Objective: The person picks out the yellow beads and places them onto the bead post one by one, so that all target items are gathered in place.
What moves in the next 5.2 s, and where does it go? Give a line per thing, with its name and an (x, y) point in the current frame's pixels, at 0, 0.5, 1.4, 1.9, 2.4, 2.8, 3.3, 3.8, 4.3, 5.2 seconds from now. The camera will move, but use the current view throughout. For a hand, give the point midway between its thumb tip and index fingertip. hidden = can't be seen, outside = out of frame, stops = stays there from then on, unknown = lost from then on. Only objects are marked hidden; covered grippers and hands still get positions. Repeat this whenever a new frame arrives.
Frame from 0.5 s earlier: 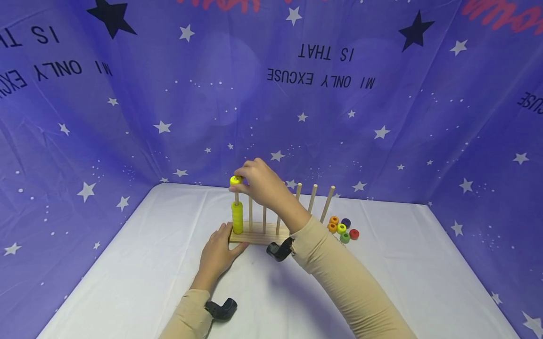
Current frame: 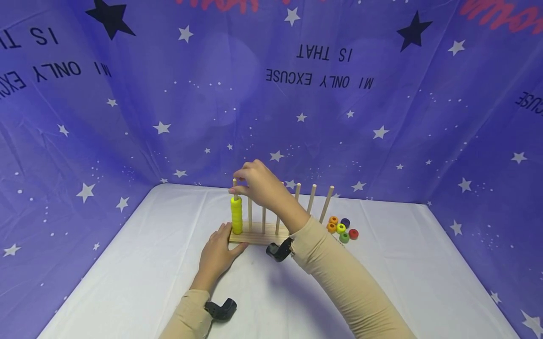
yellow bead: (341, 228) (341, 228) (341, 228) (341, 228) (340, 227) (339, 226) (339, 229) (340, 226) (346, 194) (291, 164)
right hand: (229, 187) (240, 176) (344, 180) (343, 216) (338, 227) (338, 229) (337, 231) (336, 229) (342, 195) (286, 166)

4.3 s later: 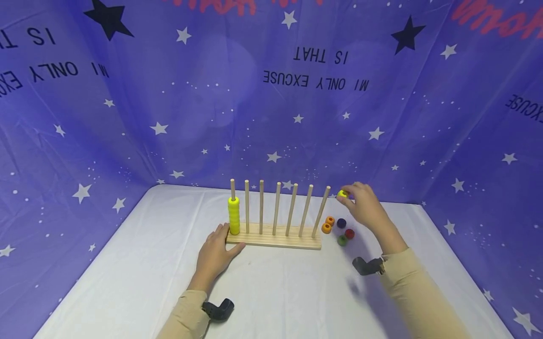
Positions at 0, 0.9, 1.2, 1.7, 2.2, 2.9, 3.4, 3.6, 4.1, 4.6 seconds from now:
yellow bead: (342, 194) (288, 164) (261, 170) (233, 176) (231, 181) (231, 183) (231, 184) (232, 184) (231, 185) (233, 196)
right hand: (338, 196) (283, 167) (256, 172) (227, 179) (225, 185) (226, 188) stops

